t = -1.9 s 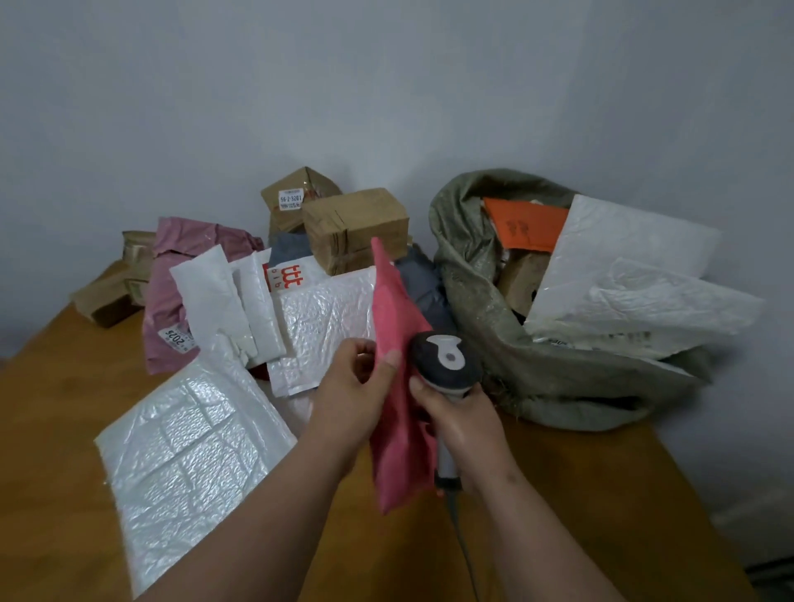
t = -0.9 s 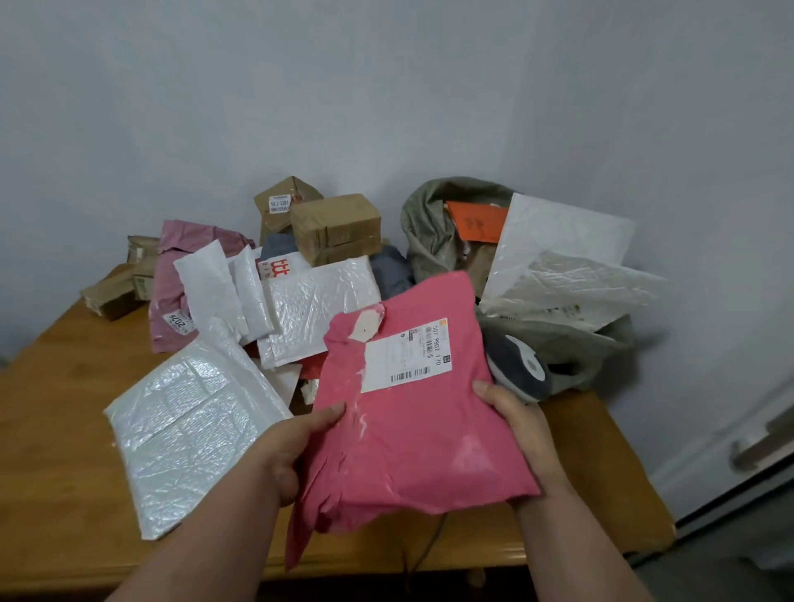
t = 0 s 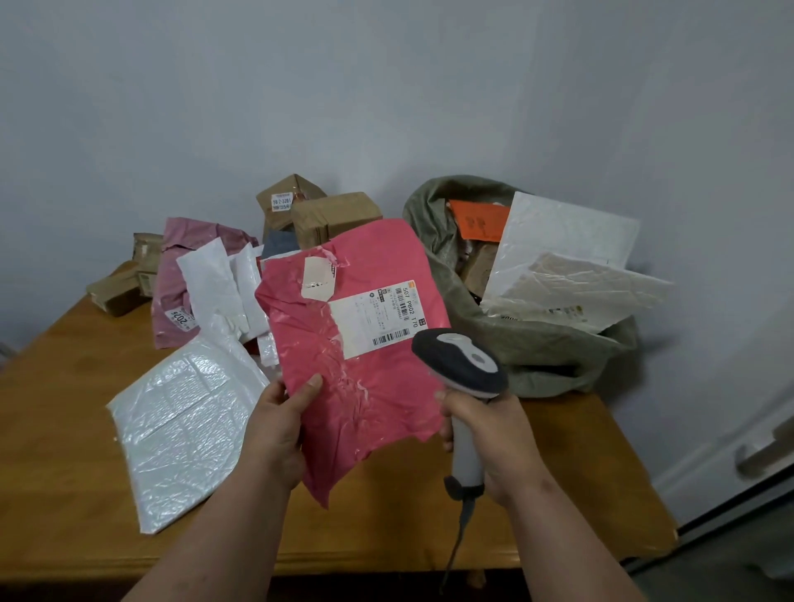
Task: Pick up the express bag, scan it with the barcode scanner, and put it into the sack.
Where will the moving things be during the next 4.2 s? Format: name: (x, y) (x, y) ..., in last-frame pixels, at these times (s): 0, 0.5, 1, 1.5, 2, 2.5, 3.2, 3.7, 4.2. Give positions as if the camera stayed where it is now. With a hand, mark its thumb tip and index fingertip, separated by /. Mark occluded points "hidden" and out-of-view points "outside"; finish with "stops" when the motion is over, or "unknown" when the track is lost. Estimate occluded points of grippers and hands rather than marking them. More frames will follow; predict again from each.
bright pink express bag: (354, 348) (355, 345) (369, 342) (495, 300) (622, 227) (575, 261) (571, 250) (569, 250) (564, 265)
handheld barcode scanner: (463, 382) (448, 387) (459, 381) (588, 351) (670, 292) (607, 280) (566, 272) (558, 273) (631, 291)
green woven sack: (515, 304) (515, 304) (515, 304) (515, 304) (515, 304) (515, 304) (526, 292) (547, 279) (542, 277)
left hand: (322, 377)/(316, 366) (323, 372)/(318, 361) (335, 368)/(330, 358) (442, 331)/(438, 313) (537, 258)/(542, 239) (519, 282)/(526, 271) (471, 316)/(475, 308) (490, 261)/(487, 273) (564, 289)/(567, 243)
right hand: (430, 398)/(437, 405) (423, 414)/(426, 408) (434, 406)/(440, 405) (551, 360)/(558, 351) (627, 296)/(639, 283) (580, 287)/(599, 267) (552, 279)/(551, 262) (542, 284)/(542, 270) (615, 293)/(612, 294)

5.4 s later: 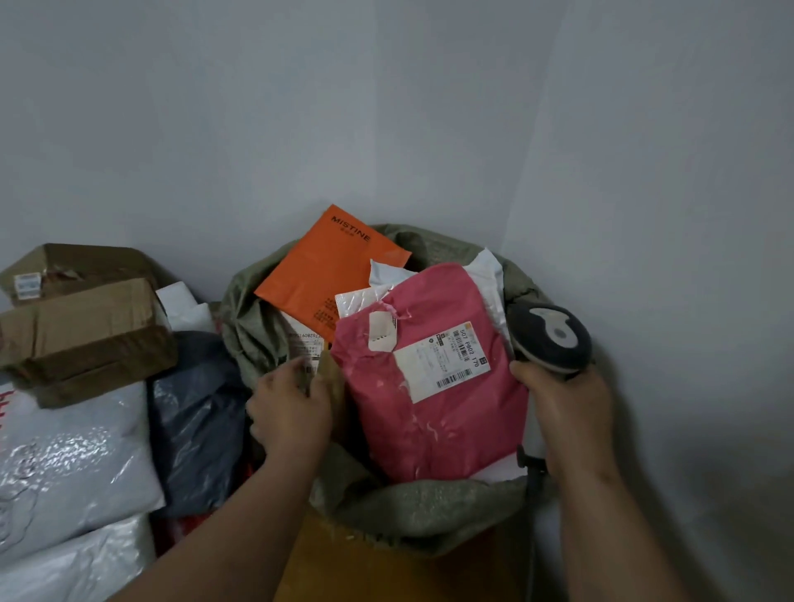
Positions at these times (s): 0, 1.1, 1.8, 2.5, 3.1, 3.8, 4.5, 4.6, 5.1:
bright pink express bag: (431, 372) (431, 372) (431, 372) (431, 372) (431, 372) (431, 372) (431, 372) (431, 372) (371, 412)
handheld barcode scanner: (550, 348) (486, 348) (540, 309) (527, 251) (501, 265) (608, 165) (514, 270) (518, 275) (489, 298)
green woven sack: (391, 395) (401, 401) (406, 395) (398, 387) (385, 392) (386, 328) (377, 388) (370, 393) (406, 396)
left hand: (315, 372)/(298, 359) (286, 354)/(293, 341) (265, 301)/(254, 312) (295, 268)/(297, 261) (280, 306)/(262, 309) (255, 132)/(259, 121) (252, 232)/(253, 241) (263, 228)/(230, 218) (322, 366)/(331, 333)
right hand: (510, 364)/(522, 351) (440, 357)/(471, 338) (509, 306)/(514, 311) (499, 253)/(501, 253) (472, 269)/(478, 269) (545, 175)/(594, 167) (485, 284)/(493, 279) (490, 290)/(497, 288) (452, 309)/(462, 310)

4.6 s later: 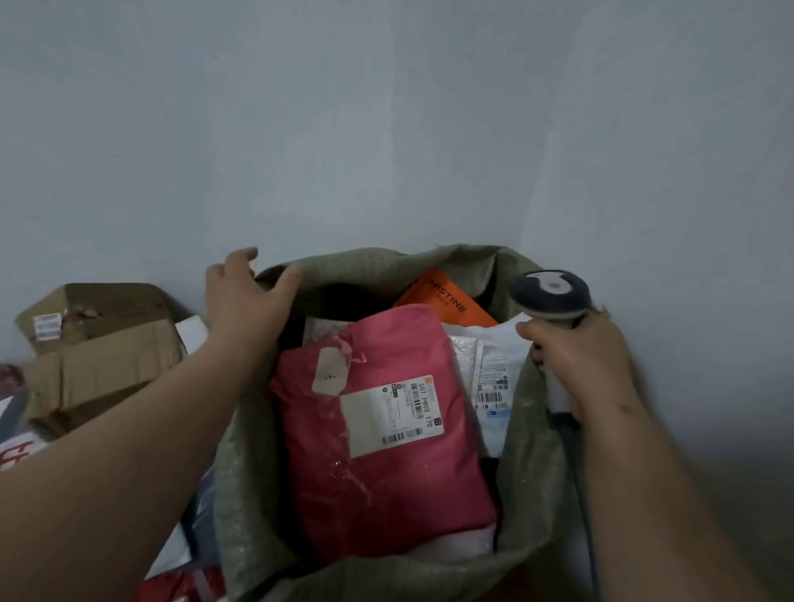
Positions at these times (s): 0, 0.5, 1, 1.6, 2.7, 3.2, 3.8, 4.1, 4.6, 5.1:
bright pink express bag: (382, 434) (401, 456) (413, 437) (413, 437) hidden hidden hidden hidden hidden hidden
handheld barcode scanner: (551, 310) (535, 340) (286, 516) outside outside outside outside outside outside outside
green woven sack: (397, 428) (433, 430) stops
left hand: (294, 269)/(259, 258) (357, 407)/(363, 372) (51, 529)/(41, 495) outside outside outside outside outside outside outside
right hand: (523, 326)/(529, 323) (498, 352)/(505, 351) (244, 547)/(260, 535) outside outside unknown

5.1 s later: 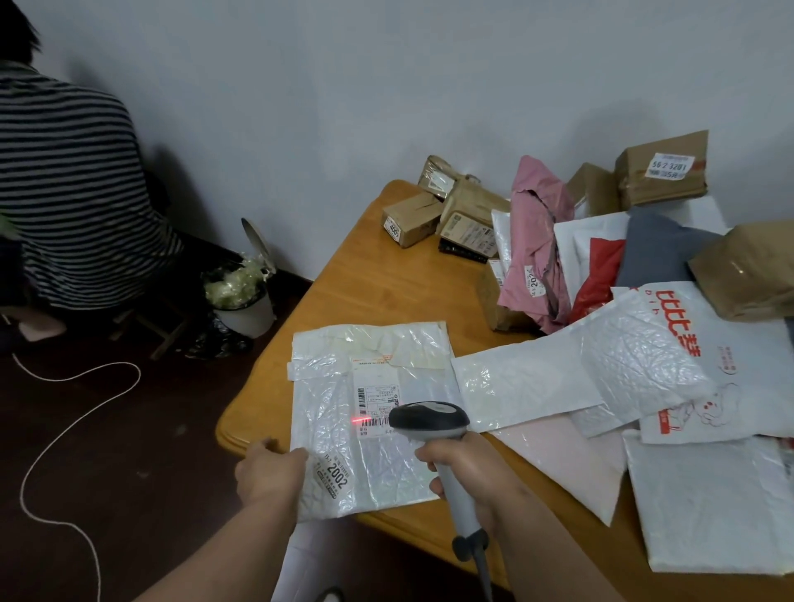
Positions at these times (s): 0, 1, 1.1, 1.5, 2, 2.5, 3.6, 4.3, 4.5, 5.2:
handheld barcode scanner: (433, 437) (442, 430) (440, 428) (455, 421) (436, 439) (481, 425) outside outside outside outside
large white bubble mailer: (372, 418) (374, 418) (374, 418) (374, 419) (353, 411) (366, 350) outside outside outside outside
left hand: (299, 450)/(270, 438) (313, 447)/(285, 434) (312, 446)/(285, 434) (322, 440)/(289, 422) (356, 435)/(330, 437) (360, 415)/(361, 400) outside outside outside outside
right hand: (416, 454)/(420, 445) (421, 446)/(425, 439) (419, 443)/(424, 437) (433, 431)/(442, 427) (415, 448)/(423, 443) (457, 441)/(455, 431) outside outside outside outside

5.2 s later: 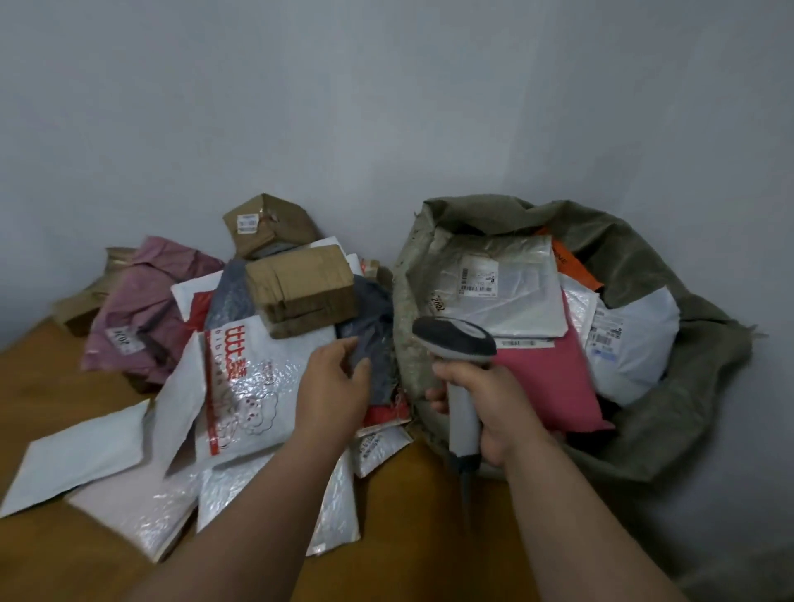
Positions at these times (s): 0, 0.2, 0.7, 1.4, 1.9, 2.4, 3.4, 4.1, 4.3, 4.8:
handheld barcode scanner: (457, 357) (357, 396) (155, 442) (130, 426) (84, 421) outside (60, 495) (128, 465) (210, 466) (506, 376)
small white express envelope: (77, 456) (77, 456) (77, 456) (96, 458) (59, 427) (27, 424) (101, 447) (174, 413) (250, 398) (479, 329)
left hand: (365, 354)/(356, 334) (260, 388)/(253, 369) (67, 486)/(66, 464) (82, 485)/(97, 435) (9, 438)/(24, 420) outside (8, 452)/(26, 446) (71, 410)/(89, 399) (145, 401)/(167, 389) (417, 348)/(429, 300)
right hand: (430, 368)/(429, 365) (329, 411)/(335, 409) (119, 461)/(141, 451) (102, 437)/(123, 438) (51, 428)/(81, 422) outside (20, 518)/(37, 518) (88, 472)/(117, 460) (171, 471)/(202, 456) (474, 371)/(480, 370)

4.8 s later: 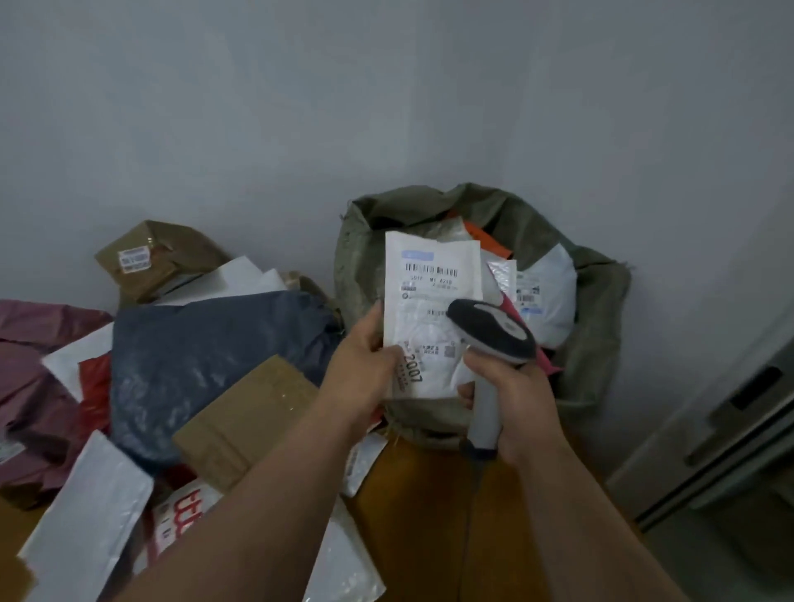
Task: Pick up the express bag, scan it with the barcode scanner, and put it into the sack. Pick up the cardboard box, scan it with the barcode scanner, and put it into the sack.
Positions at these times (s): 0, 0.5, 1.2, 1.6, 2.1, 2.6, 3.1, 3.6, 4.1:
handheld barcode scanner: (490, 349) (429, 306) (307, 410) (330, 398) (334, 418) (334, 438) (369, 429) (398, 413) (484, 346)
small white express envelope: (431, 314) (435, 287) stops
taped brown cardboard box: (248, 422) (270, 406) (237, 419) (193, 391) (202, 421) (226, 417) (263, 415) (292, 404) (387, 316)
left hand: (397, 347)/(397, 297) (261, 369)/(221, 346) (263, 477)/(211, 406) (189, 409)/(206, 429) (151, 445)/(236, 442) (180, 457)/(246, 440) (211, 458)/(277, 441) (235, 447)/(301, 431) (324, 346)/(369, 359)
right hand: (460, 353)/(466, 350) (402, 317)/(406, 311) (277, 427)/(298, 409) (292, 410)/(314, 394) (291, 438)/(304, 415) (298, 468)/(297, 460) (337, 469)/(328, 460) (364, 453)/(355, 431) (450, 365)/(442, 335)

